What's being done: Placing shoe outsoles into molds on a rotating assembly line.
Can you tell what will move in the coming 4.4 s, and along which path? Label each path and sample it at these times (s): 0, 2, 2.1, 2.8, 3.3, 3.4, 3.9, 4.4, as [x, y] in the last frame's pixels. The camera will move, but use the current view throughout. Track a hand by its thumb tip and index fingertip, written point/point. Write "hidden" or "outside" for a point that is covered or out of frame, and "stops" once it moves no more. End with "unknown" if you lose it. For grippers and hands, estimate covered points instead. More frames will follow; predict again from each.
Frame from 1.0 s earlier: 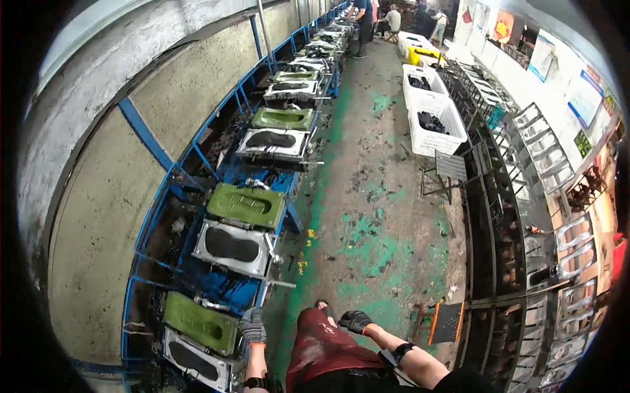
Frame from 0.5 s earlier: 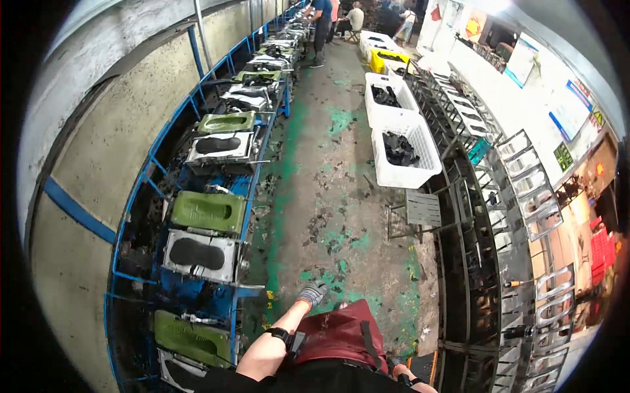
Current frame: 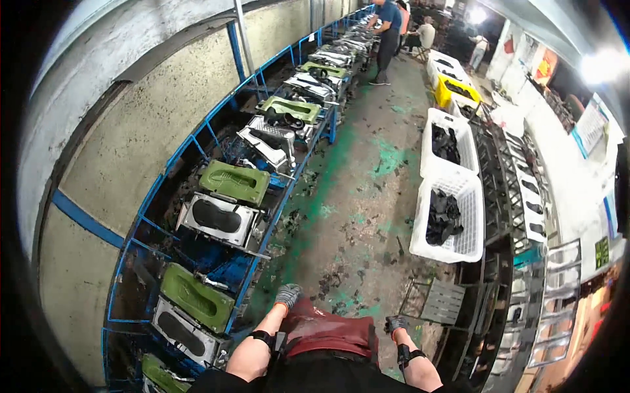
black shoe upper: [283, 120] [288, 156] [288, 156] [276, 149] [276, 144] [278, 145] [275, 137] [272, 145]
silver hinged mold frame: [268, 143] [268, 143] [268, 143] [268, 143] [270, 150] [272, 144] [275, 130] [272, 129]
left hand: [301, 287]/[301, 286] [269, 155]/[270, 164] [269, 153]/[270, 163] [278, 149]/[272, 152] [296, 163]/[286, 173] [303, 164]/[274, 167] [293, 142]/[280, 137] [276, 128]/[261, 127]
right hand: [384, 321]/[384, 324] [282, 148]/[282, 147] [281, 145]/[282, 144] [279, 135]/[278, 137] [282, 139]/[266, 141] [286, 140]/[271, 142] [300, 137]/[284, 133] [306, 146]/[292, 134]

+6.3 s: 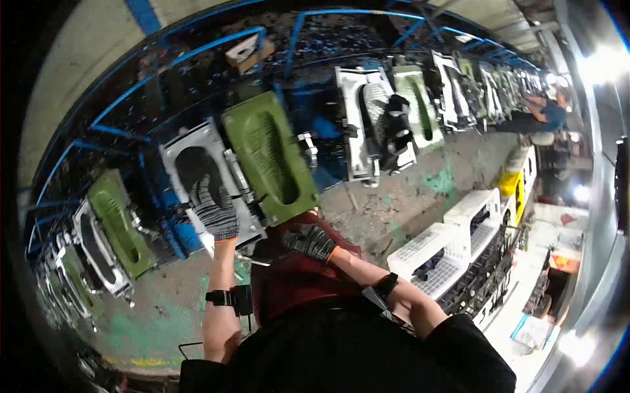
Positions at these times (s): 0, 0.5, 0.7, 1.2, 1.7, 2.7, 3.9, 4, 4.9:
black shoe upper: [202, 182] [284, 147] stops
black shoe upper: [396, 128] [395, 129] [401, 128] [392, 97] [349, 152] [352, 127] [344, 132] [343, 134] [334, 141]
silver hinged mold frame: [372, 123] [372, 123] [372, 123] [371, 113] [403, 91] [403, 91] [402, 107] [404, 106] [392, 114]
left hand: [224, 186]/[212, 176] [405, 159]/[402, 152] [380, 141]/[371, 133] [369, 110]/[349, 102] [351, 156]/[336, 148] [374, 140]/[365, 131] [391, 114]/[377, 89] [390, 112]/[377, 87] [391, 120]/[378, 94]
right hand: [294, 240]/[294, 233] [389, 164]/[393, 156] [404, 140]/[404, 145] [407, 106]/[411, 115] [368, 165]/[362, 163] [365, 127]/[355, 122] [391, 182]/[390, 153] [394, 183]/[391, 154] [395, 189]/[389, 167]

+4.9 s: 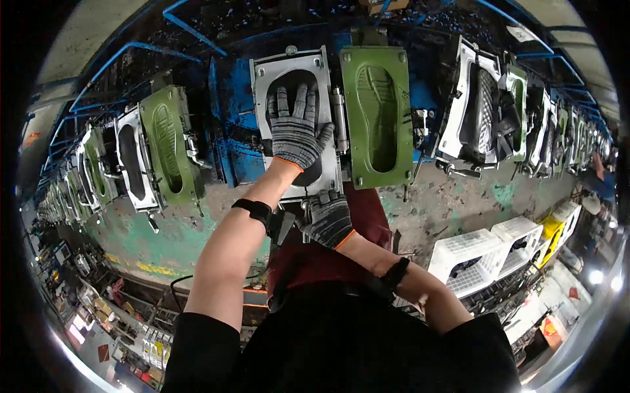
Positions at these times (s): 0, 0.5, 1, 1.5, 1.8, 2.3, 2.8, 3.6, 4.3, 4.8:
black shoe upper: [297, 126] [309, 116] [309, 116] hidden hidden hidden hidden hidden hidden hidden
silver hinged mold frame: [296, 126] [279, 130] [304, 124] stops
black shoe upper: [506, 120] [506, 120] [506, 120] [506, 120] [506, 122] [536, 98] [472, 129] [481, 109] [487, 113] [500, 115]
silver hinged mold frame: [469, 106] [469, 106] [469, 106] [478, 113] [475, 104] [475, 104] [475, 104] [475, 104] [482, 110] [503, 116]
left hand: [333, 128]/[316, 87] [274, 84]/[264, 78] [270, 142]/[267, 140] [457, 164]/[460, 153] [491, 155]/[490, 148] [477, 97]/[464, 83] [477, 126]/[465, 112] [465, 102]/[452, 89] [448, 190]/[438, 149] [502, 104]/[500, 83]
right hand: [303, 218]/[311, 187] [333, 214]/[326, 197] [323, 218]/[317, 200] [476, 188]/[477, 185] [494, 162]/[505, 149] [518, 118]/[516, 126] [454, 134]/[445, 129] [485, 129]/[484, 122] [479, 125]/[472, 102] [471, 184]/[484, 151]

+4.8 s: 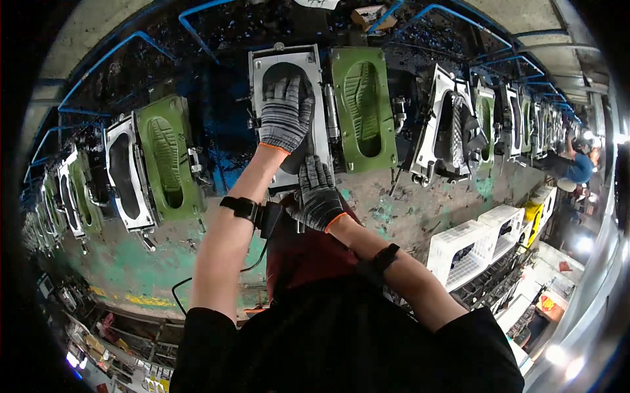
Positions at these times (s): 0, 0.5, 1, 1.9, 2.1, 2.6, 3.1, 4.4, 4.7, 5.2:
silver hinged mold frame: [289, 116] [302, 110] [288, 117] [313, 112] stops
black shoe upper: [474, 131] [474, 131] [474, 131] [475, 140] [467, 133] [495, 109] [436, 154] [453, 126] [438, 133] [459, 125]
silver hinged mold frame: [443, 126] [443, 126] [443, 126] [443, 126] [443, 126] [426, 128] [419, 128] [419, 128] [418, 129] [454, 132]
left hand: [306, 99]/[293, 74] [328, 116]/[308, 79] [233, 92]/[225, 87] [476, 164]/[477, 156] [471, 170]/[473, 160] [456, 109]/[438, 94] [429, 158]/[423, 146] [444, 133]/[436, 131] [434, 191]/[414, 165] [452, 140]/[444, 129]
right hand: [291, 205]/[305, 163] [304, 211]/[305, 186] [317, 207]/[300, 196] [473, 173]/[476, 171] [460, 167]/[465, 160] [490, 129]/[489, 127] [432, 162]/[429, 150] [462, 124]/[460, 114] [436, 133]/[432, 129] [451, 184]/[459, 154]

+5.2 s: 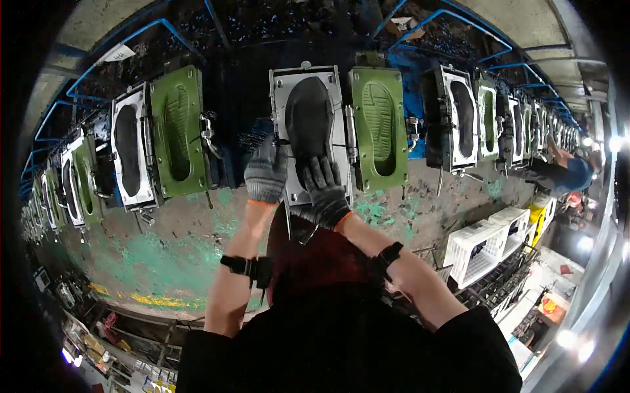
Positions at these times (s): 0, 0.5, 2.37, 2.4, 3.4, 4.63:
black shoe upper: [309, 126] [301, 136] [323, 132] [323, 132] [323, 132] hidden
silver hinged mold frame: [310, 136] [305, 134] [326, 130] [321, 133] [452, 123] hidden
left hand: [283, 150]/[272, 137] [338, 124]/[319, 85] [255, 184]/[244, 174] [252, 203]/[240, 194] [437, 154]/[435, 148] [532, 180]/[531, 180]
right hand: [296, 208]/[305, 167] [306, 225]/[308, 188] [325, 228]/[317, 211] [327, 223]/[319, 208] [444, 248]/[441, 250] [511, 223]/[509, 225]

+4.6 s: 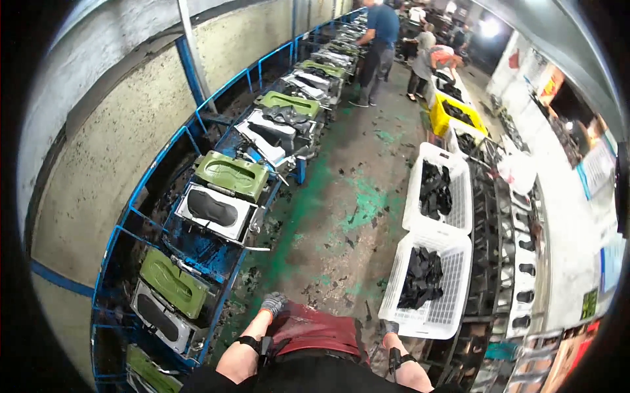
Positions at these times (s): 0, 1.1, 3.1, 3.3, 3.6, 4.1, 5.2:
black shoe upper: [287, 116] [270, 106] [265, 138] [267, 138] [265, 131] [263, 130] [267, 137]
silver hinged mold frame: [271, 139] [271, 139] [271, 139] [260, 140] [265, 134] [264, 122] [268, 138]
diamond-patterned metal shoe last: [276, 126] [260, 123] hidden hidden hidden hidden hidden
left hand: [283, 298]/[284, 298] [261, 127]/[242, 131] [272, 145]/[265, 140] [282, 147]/[266, 146] [302, 150]/[276, 158] [258, 118]/[247, 115] [231, 176]/[230, 186]
right hand: [370, 325]/[372, 328] [280, 113]/[287, 117] [261, 137]/[259, 140] [260, 137]/[258, 140] [260, 130]/[256, 132] [299, 143]/[285, 131] [313, 143]/[303, 148]

